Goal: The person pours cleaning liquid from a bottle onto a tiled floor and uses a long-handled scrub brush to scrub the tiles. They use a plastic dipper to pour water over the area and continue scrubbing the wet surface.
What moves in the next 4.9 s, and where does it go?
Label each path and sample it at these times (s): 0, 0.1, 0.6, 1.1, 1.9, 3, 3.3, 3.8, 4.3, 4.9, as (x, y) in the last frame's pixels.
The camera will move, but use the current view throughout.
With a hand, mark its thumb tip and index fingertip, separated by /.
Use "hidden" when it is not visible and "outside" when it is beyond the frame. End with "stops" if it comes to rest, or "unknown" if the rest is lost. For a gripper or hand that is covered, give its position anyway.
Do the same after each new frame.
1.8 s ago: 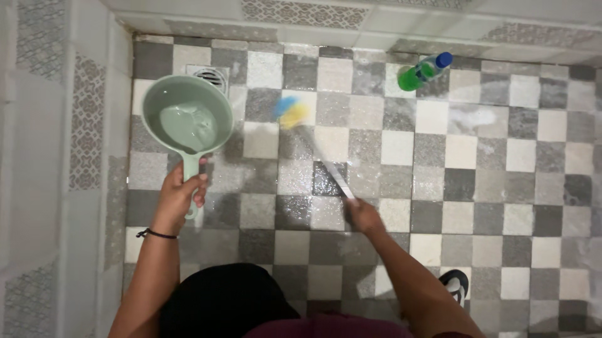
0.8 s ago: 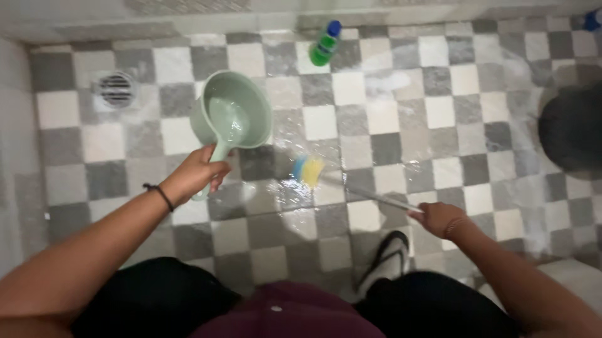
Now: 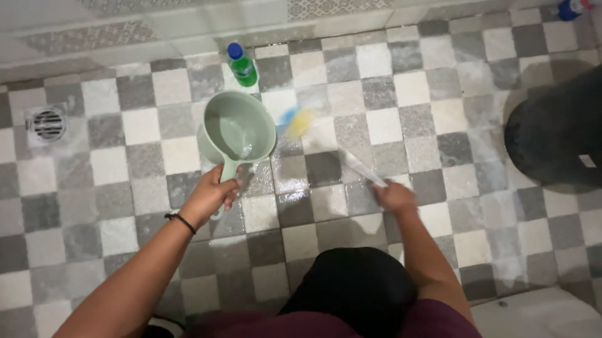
pale green plastic dipper: (237, 133) (238, 131) (238, 125) (236, 126) (223, 126) (235, 125) (229, 128) (234, 129) stops
long-handled yellow and blue scrub brush: (339, 153) (409, 131) (353, 145) (338, 118) (373, 128) (341, 157) (471, 129) (414, 110) (315, 149) (318, 112)
right hand: (376, 186)/(388, 183) (410, 170)/(419, 179) (395, 171)/(407, 169) (377, 150)/(386, 156) (396, 167)/(407, 172) (389, 180)/(399, 180) (443, 154)/(443, 169) (421, 151)/(429, 162) (364, 166)/(372, 166) (366, 139)/(375, 141)

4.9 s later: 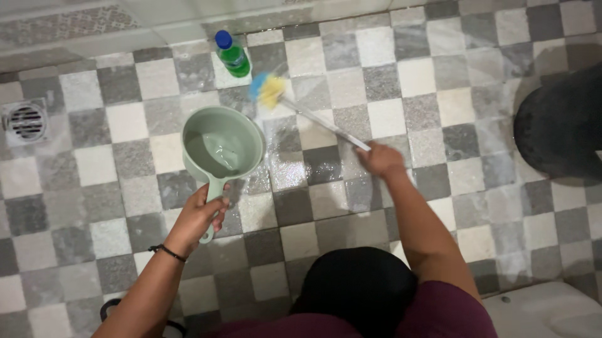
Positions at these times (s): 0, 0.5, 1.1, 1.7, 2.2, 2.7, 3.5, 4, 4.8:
pale green plastic dipper: (222, 149) (219, 149) (220, 151) (215, 149) (188, 161) (124, 178) (123, 167) (121, 153) (69, 161)
long-handled yellow and blue scrub brush: (313, 117) (381, 119) (358, 126) (451, 89) (431, 105) (395, 137) (324, 209) (315, 188) (235, 190)
left hand: (225, 202)/(229, 188) (225, 200)/(227, 185) (225, 202)/(228, 190) (220, 201)/(224, 187) (186, 216)/(189, 201) (118, 229)/(125, 220) (124, 219)/(135, 202) (127, 211)/(127, 188) (83, 213)/(91, 203)
right hand: (363, 147)/(374, 147) (388, 162)/(398, 176) (375, 174)/(381, 176) (437, 127)/(442, 141) (414, 149)/(418, 161) (404, 180)/(415, 198) (294, 242)/(302, 246) (301, 235)/(314, 238) (247, 243)/(259, 231)

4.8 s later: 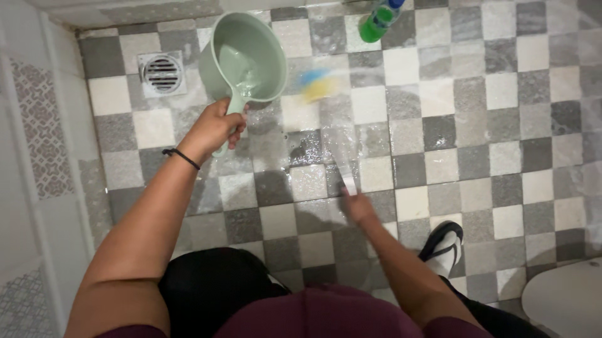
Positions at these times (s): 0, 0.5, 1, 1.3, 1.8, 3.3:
pale green plastic dipper: (243, 66) (244, 69) (250, 64) (254, 68) (248, 72) (160, 92)
long-handled yellow and blue scrub brush: (335, 141) (434, 143) (437, 148) (421, 129) (457, 144) (269, 183)
left hand: (243, 119)/(247, 113) (244, 123)/(246, 117) (244, 121)/(249, 114) (248, 122)/(250, 117) (246, 123)/(246, 121) (174, 142)/(178, 138)
right hand: (343, 192)/(351, 184) (394, 178)/(405, 175) (423, 189)/(429, 194) (406, 162)/(400, 179) (418, 163)/(406, 182) (320, 183)/(325, 171)

